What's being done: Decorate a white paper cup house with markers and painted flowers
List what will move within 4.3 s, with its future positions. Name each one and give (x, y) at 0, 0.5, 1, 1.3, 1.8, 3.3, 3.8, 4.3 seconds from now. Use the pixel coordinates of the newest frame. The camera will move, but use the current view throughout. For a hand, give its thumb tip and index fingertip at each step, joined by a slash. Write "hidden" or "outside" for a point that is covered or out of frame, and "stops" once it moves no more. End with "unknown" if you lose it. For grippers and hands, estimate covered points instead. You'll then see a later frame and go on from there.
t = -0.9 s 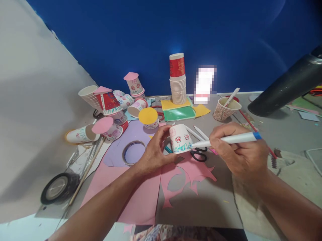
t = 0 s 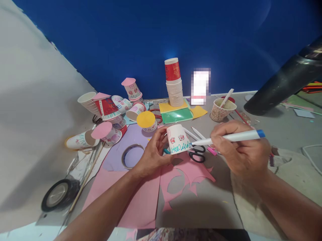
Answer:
white paper cup with flowers and teal grass: (178, 139) (178, 140) (178, 139) (178, 139) (178, 138) (174, 139) (176, 140) (183, 131)
white marker with blue end: (229, 138) (220, 141) (222, 140) (222, 139) (224, 137) (203, 122) hidden hidden
left hand: (182, 158)/(174, 129) (182, 158)/(174, 129) (182, 159)/(174, 128) (183, 159)/(174, 129) (180, 155)/(172, 129) (179, 150)/(174, 131) (180, 151)/(170, 127) (177, 150)/(167, 123)
right hand: (210, 136)/(212, 142) (205, 140)/(207, 147) (206, 138)/(207, 144) (206, 137)/(207, 143) (210, 135)/(212, 141) (199, 131)/(199, 127) (191, 143)/(185, 120) (190, 138)/(188, 121)

